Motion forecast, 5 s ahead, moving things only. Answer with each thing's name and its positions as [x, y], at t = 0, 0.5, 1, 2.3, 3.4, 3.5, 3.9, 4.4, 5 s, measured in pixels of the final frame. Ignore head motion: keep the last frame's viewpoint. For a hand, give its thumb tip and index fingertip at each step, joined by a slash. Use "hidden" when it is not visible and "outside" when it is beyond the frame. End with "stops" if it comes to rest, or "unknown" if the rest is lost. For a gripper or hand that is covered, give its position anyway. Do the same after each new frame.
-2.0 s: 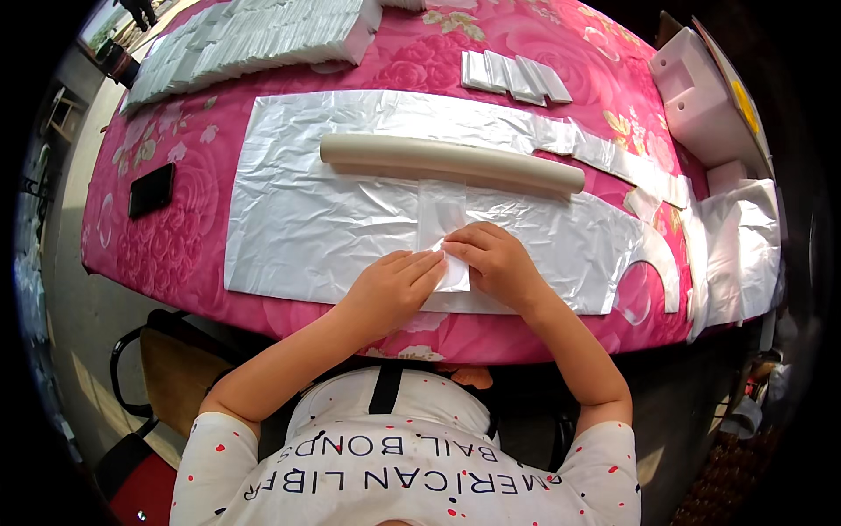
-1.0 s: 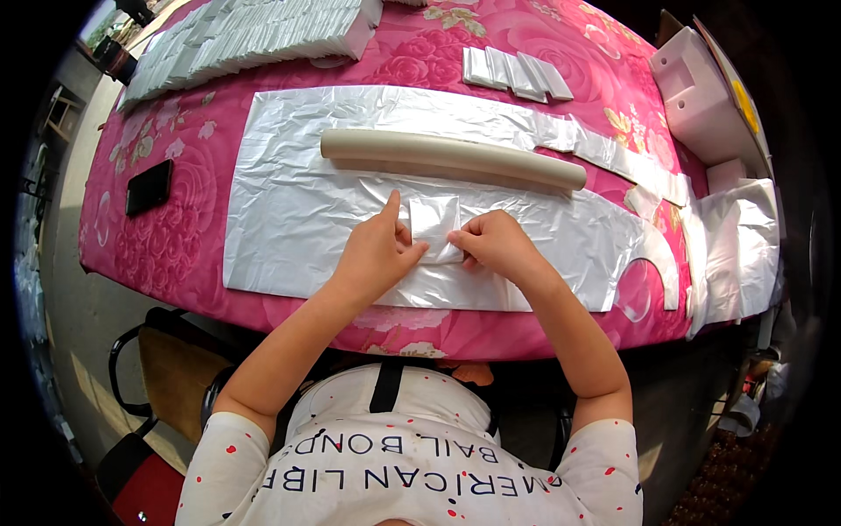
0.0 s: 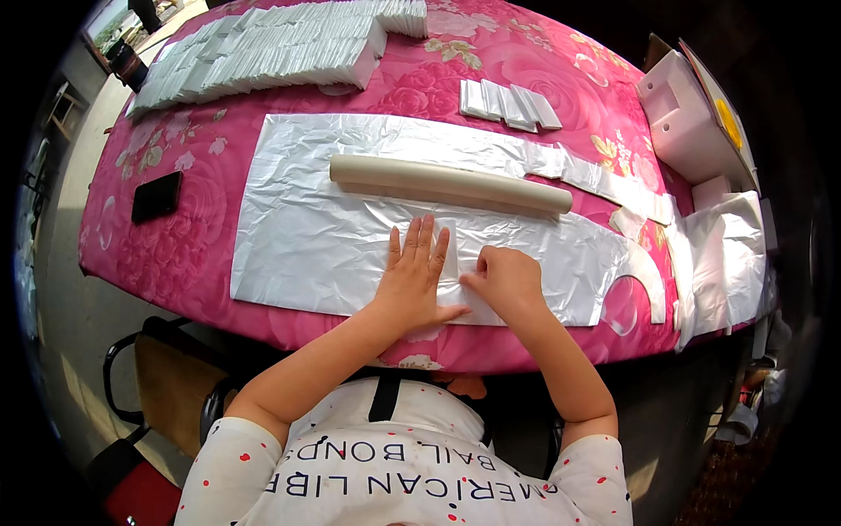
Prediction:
off-white plastic tube: [452, 181] [452, 181] [452, 181] [463, 204] [518, 257] [525, 257] [530, 252] [507, 256] [514, 266]
folded white plastic bag: [444, 263] [402, 309] [345, 369] [560, 114] stops
thin white plastic bag: [390, 221] [390, 221] [390, 221] [390, 221] [479, 224] [496, 227] [465, 222] [420, 222] [449, 222]
left hand: [464, 309]/[440, 227] [372, 356]/[383, 350] [348, 380]/[346, 373] [420, 333]/[432, 294] [511, 306]/[524, 247] [522, 302]/[533, 245] [444, 262]/[444, 265] [278, 227]/[280, 202] [484, 275]/[490, 234]
right hand: [469, 278]/[485, 275] [387, 257]/[400, 212] [359, 362]/[354, 353] [529, 262]/[531, 227] [644, 280]/[646, 281] [617, 273]/[619, 274] [474, 351]/[483, 336] [488, 362]/[504, 368] [494, 366]/[502, 369]

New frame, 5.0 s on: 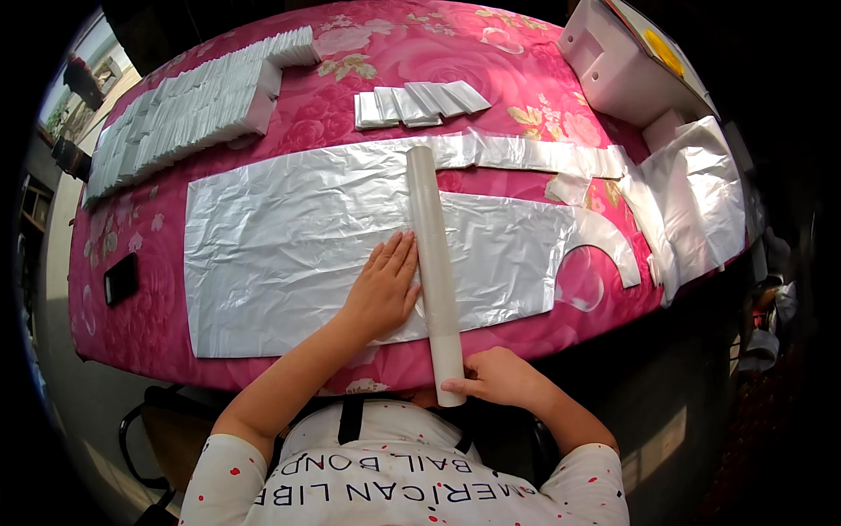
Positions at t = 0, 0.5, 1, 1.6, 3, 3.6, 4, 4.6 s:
off-white plastic tube: [435, 274] [433, 272] [433, 272] [433, 272] [343, 274] [247, 289] [217, 289] [285, 296]
thin white plastic bag: [352, 247] [353, 244] [353, 242] [328, 235] [300, 239] [238, 251] [219, 257] [286, 255]
left hand: [418, 286]/[415, 242] [413, 288]/[413, 246] [415, 290]/[415, 245] [430, 296]/[426, 243] [208, 254]/[251, 258] [185, 373]/[202, 360] [245, 389]/[212, 358] [284, 381]/[284, 362]
right hand: [444, 377]/[461, 376] [441, 150]/[428, 163] [611, 131]/[600, 114] [229, 249]/[224, 226] [306, 373]/[279, 334] [240, 304]/[219, 273] [200, 285]/[203, 231] [247, 281]/[265, 264]

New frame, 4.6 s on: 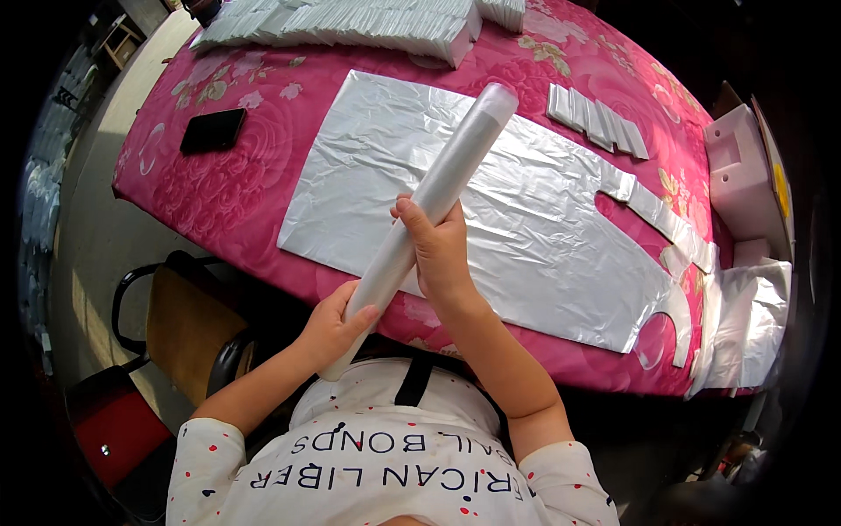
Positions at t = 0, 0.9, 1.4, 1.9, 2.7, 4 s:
off-white plastic tube: [413, 230] [402, 297] [377, 336] [443, 335] [484, 251] [515, 219]
thin white plastic bag: [436, 192] [438, 264] [519, 247] [533, 250] [518, 215] [490, 264]
left hand: [375, 314]/[375, 294] [344, 356]/[371, 370] [330, 379]/[347, 378] [375, 345]/[385, 313] [457, 365]/[483, 310] [452, 357]/[489, 345]
right hand: [405, 198]/[418, 190] [498, 203]/[494, 207] [606, 197]/[602, 203] [621, 194]/[617, 198] [572, 177]/[581, 161] [538, 239]/[536, 208]

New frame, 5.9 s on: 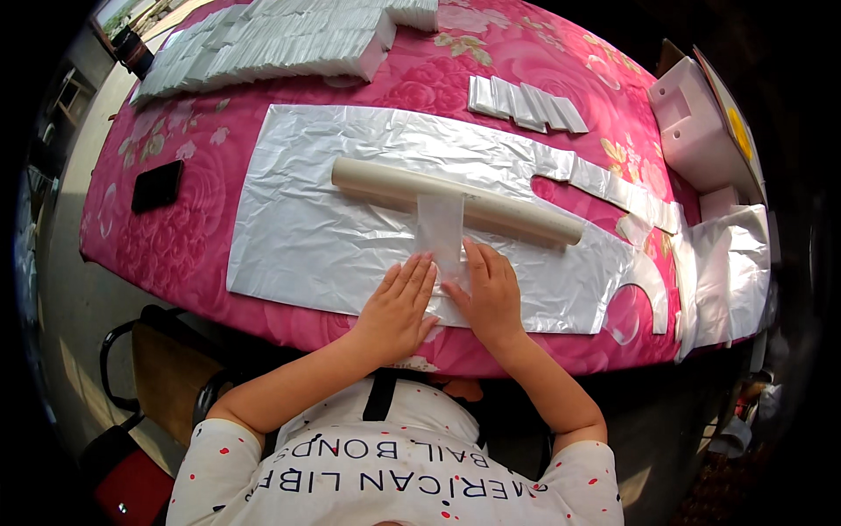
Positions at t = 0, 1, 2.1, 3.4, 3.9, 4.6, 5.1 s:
off-white plastic tube: [459, 201] [459, 201] [459, 201] [459, 201] [459, 201] [473, 250] [511, 273]
thin white plastic bag: [440, 250] [430, 303] [440, 268] [443, 225] [572, 120] stops
thin white plastic bag: [401, 227] [401, 227] [401, 227] [401, 227] [401, 227] [401, 227] [467, 226]
left hand: [430, 316]/[432, 268] [403, 336]/[424, 298] [450, 308]/[432, 235] [350, 358]/[355, 334] [346, 357]/[353, 332] [474, 321]/[487, 255] [516, 339]/[531, 289]
right hand: [451, 283]/[462, 251] [455, 315]/[439, 305] [444, 286]/[455, 287] [475, 228]/[477, 221] [568, 129]/[581, 119] [524, 299]/[530, 266] [648, 297]/[651, 292]

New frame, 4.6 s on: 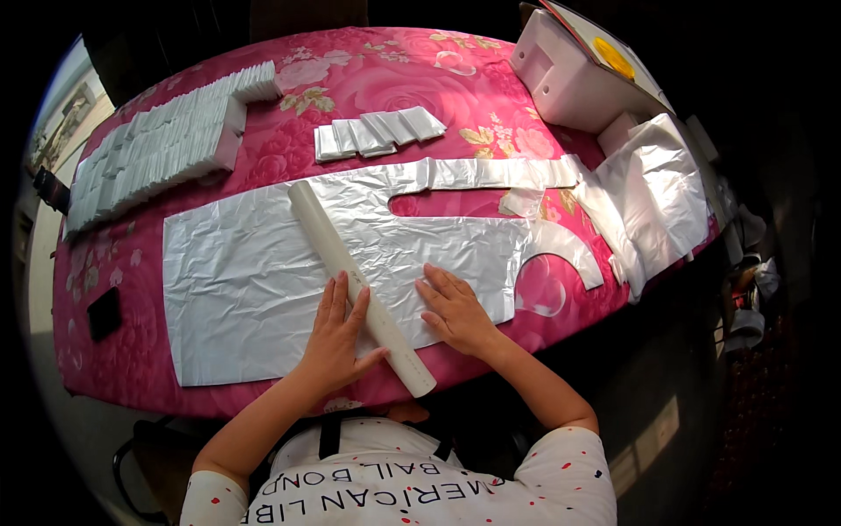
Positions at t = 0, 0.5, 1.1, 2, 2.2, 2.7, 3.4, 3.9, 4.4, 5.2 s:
off-white plastic tube: [357, 289] [400, 297] [400, 293] [411, 300] [412, 302] [411, 303] [411, 303] [411, 303] [405, 304] [399, 303]
thin white plastic bag: [357, 263] [350, 268] [340, 282] [322, 270] [321, 269] [305, 283] [292, 298] [332, 277] [309, 280] [322, 274]
left hand: [383, 351]/[367, 290] [429, 354]/[425, 304] [375, 317]/[379, 313] [373, 305]/[373, 272] [362, 293]/[356, 254] [228, 316]/[222, 306] [272, 321]/[272, 322] [237, 326]/[228, 324] [353, 312]/[355, 277] [390, 316]/[382, 276]
right hand: [427, 313]/[422, 282] [573, 256]/[575, 250] [385, 388]/[381, 371] [421, 398]/[439, 382] [423, 400]/[439, 381] [442, 384]/[460, 371] [317, 338]/[325, 336] [609, 240]/[609, 244] [420, 407]/[439, 392] [389, 207]/[389, 238]

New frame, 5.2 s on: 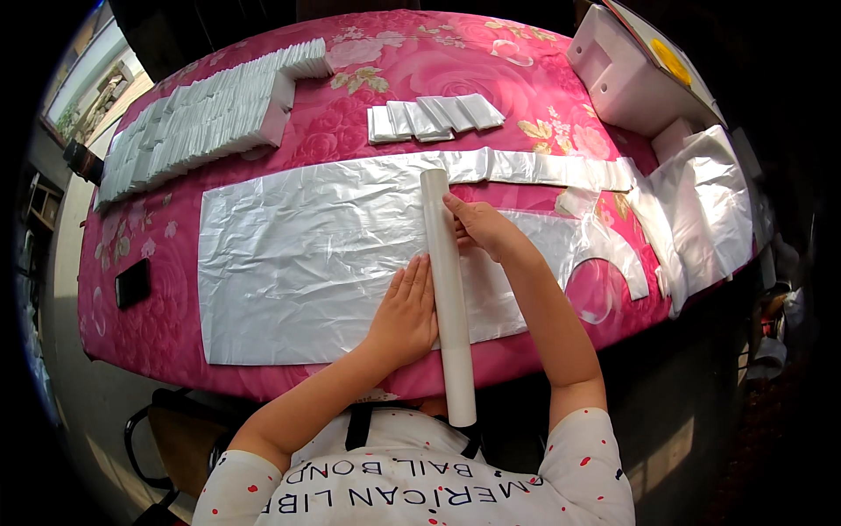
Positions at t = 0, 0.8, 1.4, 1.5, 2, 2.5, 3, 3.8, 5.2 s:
off-white plastic tube: [448, 295] [448, 295] [448, 295] [448, 295] [448, 295] [395, 310] [257, 319] [220, 322] [305, 377]
thin white plastic bag: [368, 259] [366, 260] [347, 247] [344, 249] [328, 257] [349, 258] [270, 264] [236, 270] [328, 323]
left hand: [436, 308]/[430, 266] [436, 314]/[432, 269] [447, 311]/[441, 266] [447, 310]/[441, 265] [397, 181]/[417, 191] [291, 213]/[341, 230] [166, 354]/[211, 354] [252, 408]/[251, 378] [284, 427]/[325, 436]
right hand: [444, 196]/[441, 227] [644, 121]/[635, 106] [223, 287]/[226, 255] [218, 313]/[215, 268] [470, 284]/[467, 249] [377, 339]/[357, 290] [281, 324]/[262, 290] [212, 297]/[227, 250] [364, 238]/[366, 233]

